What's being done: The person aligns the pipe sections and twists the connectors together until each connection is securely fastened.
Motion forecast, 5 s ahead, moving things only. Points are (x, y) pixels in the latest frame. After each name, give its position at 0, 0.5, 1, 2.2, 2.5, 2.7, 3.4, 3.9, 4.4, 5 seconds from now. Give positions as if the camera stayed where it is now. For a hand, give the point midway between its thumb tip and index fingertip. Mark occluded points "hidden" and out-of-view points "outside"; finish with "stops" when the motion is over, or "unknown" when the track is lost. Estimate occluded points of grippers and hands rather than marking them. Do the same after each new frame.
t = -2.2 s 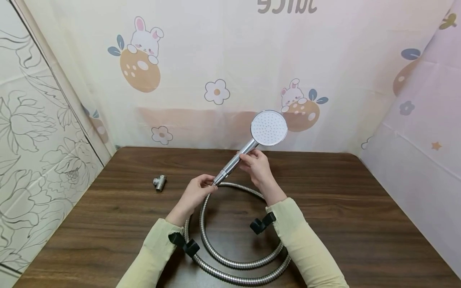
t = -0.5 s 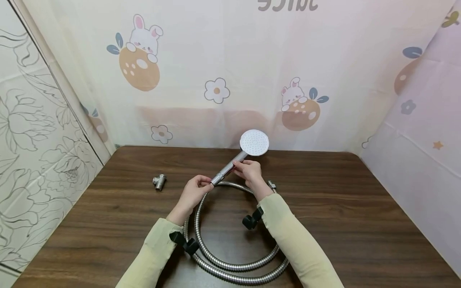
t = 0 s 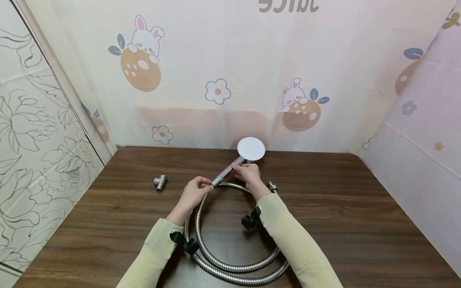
left hand: (219, 186) (220, 188) (220, 189) (218, 192) (218, 192) (218, 192) (214, 190) (208, 187) (199, 183) (186, 177)
right hand: (243, 165) (241, 168) (240, 170) (239, 172) (241, 173) (243, 174) (253, 172) (259, 172) (266, 174) (276, 174)

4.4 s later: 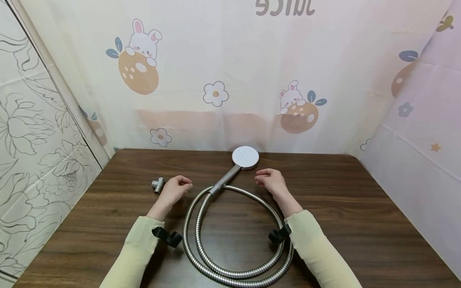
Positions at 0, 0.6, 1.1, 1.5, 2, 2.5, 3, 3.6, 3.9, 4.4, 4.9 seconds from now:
small metal T-shaped valve: (158, 185) (158, 183) (158, 182) (159, 181) (159, 182) (161, 182) (160, 182) (161, 182) (164, 181) (169, 178) (177, 176)
left hand: (197, 185) (184, 179) (178, 179) (168, 178) (166, 179) (166, 182) (166, 182) (167, 182) (170, 181) (175, 177) (183, 174)
right hand: (264, 176) (274, 176) (280, 182) (279, 185) (279, 190) (281, 191) (278, 191) (282, 192) (281, 188) (282, 185) (283, 180)

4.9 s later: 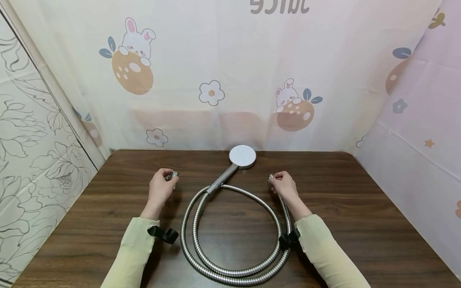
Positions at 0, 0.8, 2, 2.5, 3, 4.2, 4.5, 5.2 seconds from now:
small metal T-shaped valve: (174, 177) (183, 176) (196, 172) (202, 172) (206, 172) (214, 171) (214, 170) (217, 166)
left hand: (180, 174) (190, 171) (203, 168) (209, 168) (213, 168) (219, 166) (220, 165) (220, 161)
right hand: (280, 178) (271, 176) (261, 172) (254, 173) (250, 175) (236, 180) (237, 176) (235, 172)

